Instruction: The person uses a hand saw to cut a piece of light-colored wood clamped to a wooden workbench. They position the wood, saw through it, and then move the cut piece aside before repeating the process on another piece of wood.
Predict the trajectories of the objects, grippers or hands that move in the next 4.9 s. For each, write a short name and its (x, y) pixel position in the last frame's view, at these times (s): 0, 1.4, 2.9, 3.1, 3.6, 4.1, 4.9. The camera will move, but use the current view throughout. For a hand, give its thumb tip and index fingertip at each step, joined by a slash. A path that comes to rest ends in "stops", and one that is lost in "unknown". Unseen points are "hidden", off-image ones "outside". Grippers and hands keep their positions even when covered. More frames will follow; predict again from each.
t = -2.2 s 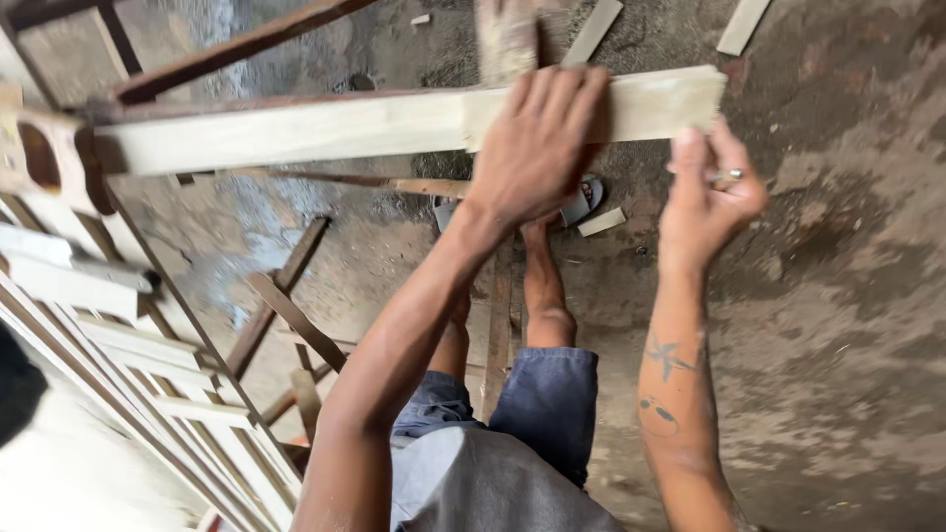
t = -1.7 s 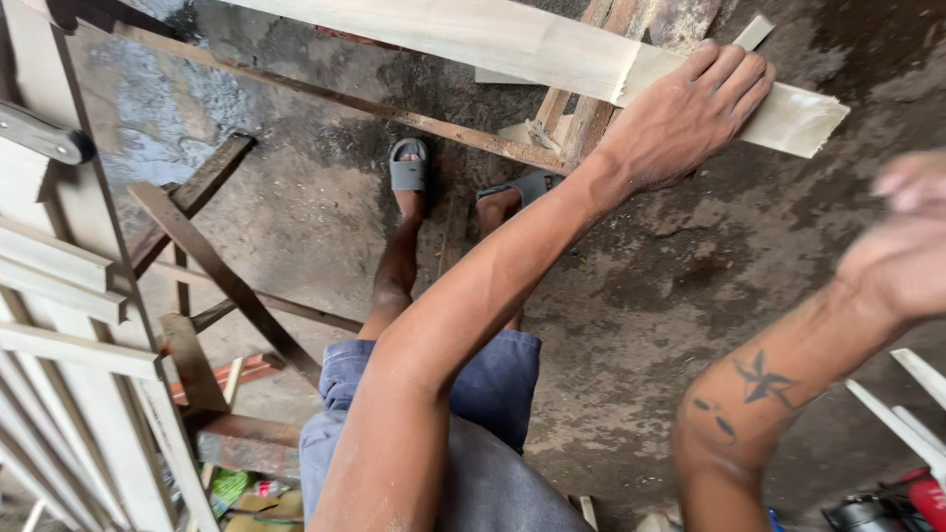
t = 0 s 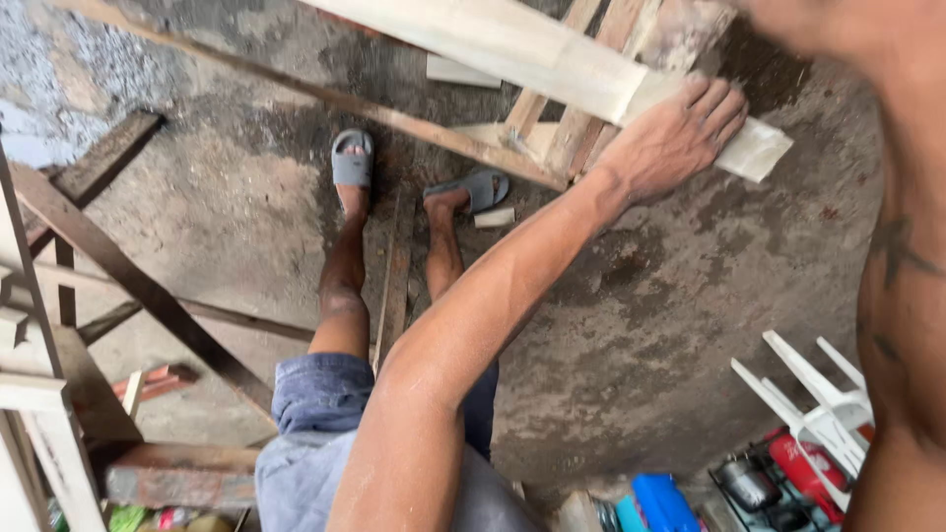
hand saw with orange wooden handle: hidden hidden outside outside hidden (838, 367) (772, 202)
long pale wooden plank: (473, 27) (473, 27) (473, 27) (473, 27) (473, 27) (496, 22) (524, 36)
short pale wood piece: (707, 126) (714, 131) outside outside outside stops
left hand: (705, 140)/(739, 99) (758, 159)/(768, 93) outside outside (290, 154)/(275, 121) (558, 96)/outside (670, 23)/outside

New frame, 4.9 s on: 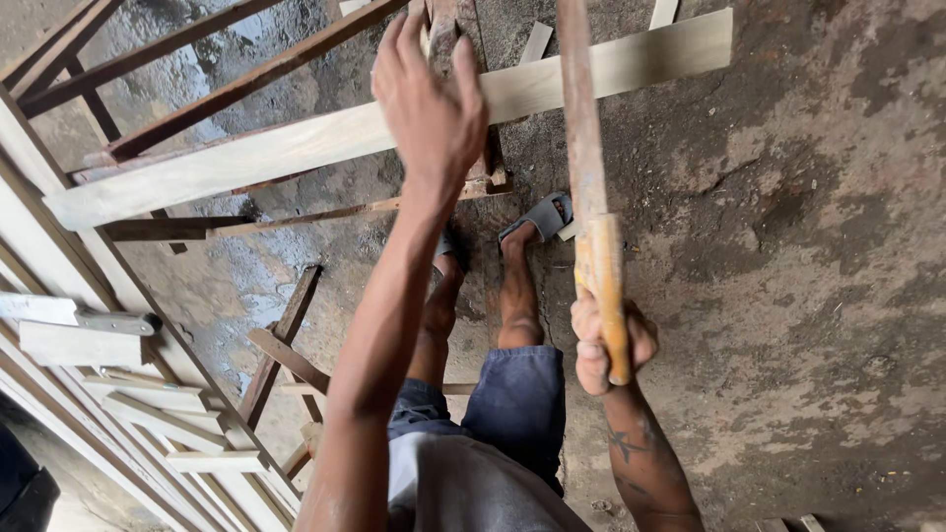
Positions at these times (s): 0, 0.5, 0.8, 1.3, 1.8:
hand saw with orange wooden handle: (585, 133) (534, 172) (530, 160) (543, 150) (556, 141)
long pale wooden plank: (377, 127) (392, 124) (398, 125) (410, 121) (415, 117)
left hand: (459, 46)/(412, 19) (464, 30)/(422, 18) (473, 25)/(438, 29) (504, 13)/(453, 36) (516, 15)/(457, 33)
right hand: (600, 338)/(594, 329) (549, 335)/(552, 329) (550, 338)/(555, 330) (557, 331)/(563, 324) (565, 312)/(570, 318)

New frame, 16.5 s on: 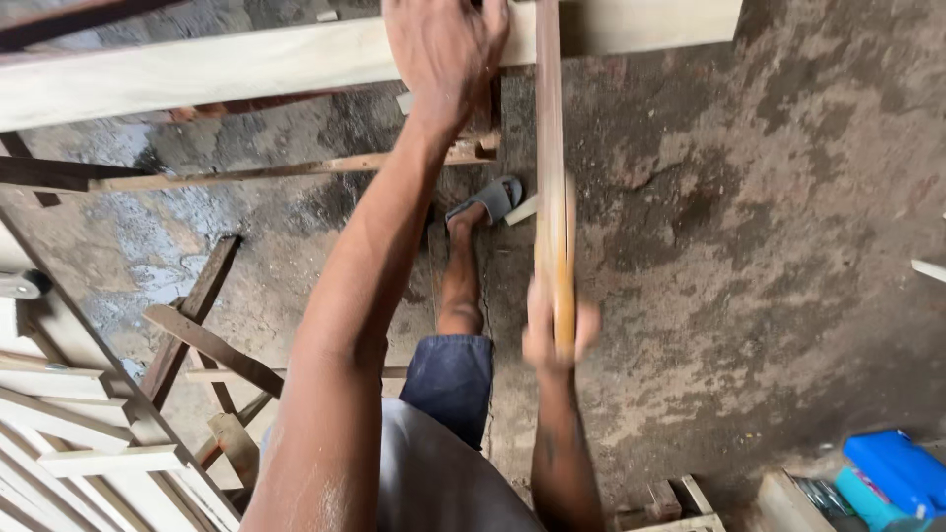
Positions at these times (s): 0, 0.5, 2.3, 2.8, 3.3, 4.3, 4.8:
hand saw with orange wooden handle: (551, 133) (536, 73) (546, 101) (551, 85) (546, 95) (543, 216) (544, 172)
long pale wooden plank: hidden (341, 57) (329, 61) (333, 54) (330, 58) (311, 61) (305, 61)
right hand: (545, 317)/(555, 322) (528, 257)/(529, 262) (540, 275)/(540, 270) (543, 256)/(545, 251) (542, 267)/(545, 273) (534, 387)/(540, 379) (537, 358)/(543, 346)

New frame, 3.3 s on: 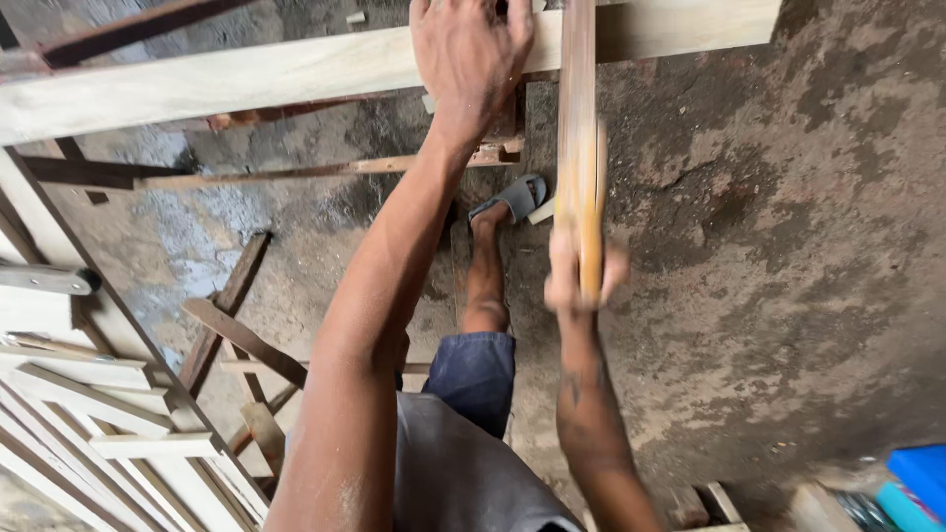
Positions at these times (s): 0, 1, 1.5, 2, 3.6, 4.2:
hand saw with orange wooden handle: (578, 96) (571, 219) (573, 173) (560, 192) (569, 98) (561, 136)
long pale wooden plank: (362, 62) (344, 65) (338, 65) (360, 61) stops
left hand: outside outside outside outside/(498, 1) outside/(500, 9) (512, 0)/outside
right hand: (570, 271)/(573, 277) (559, 391)/(566, 383) (563, 362)/(569, 350) (545, 362)/(544, 361) (556, 265)/(560, 258) (552, 302)/(555, 296)

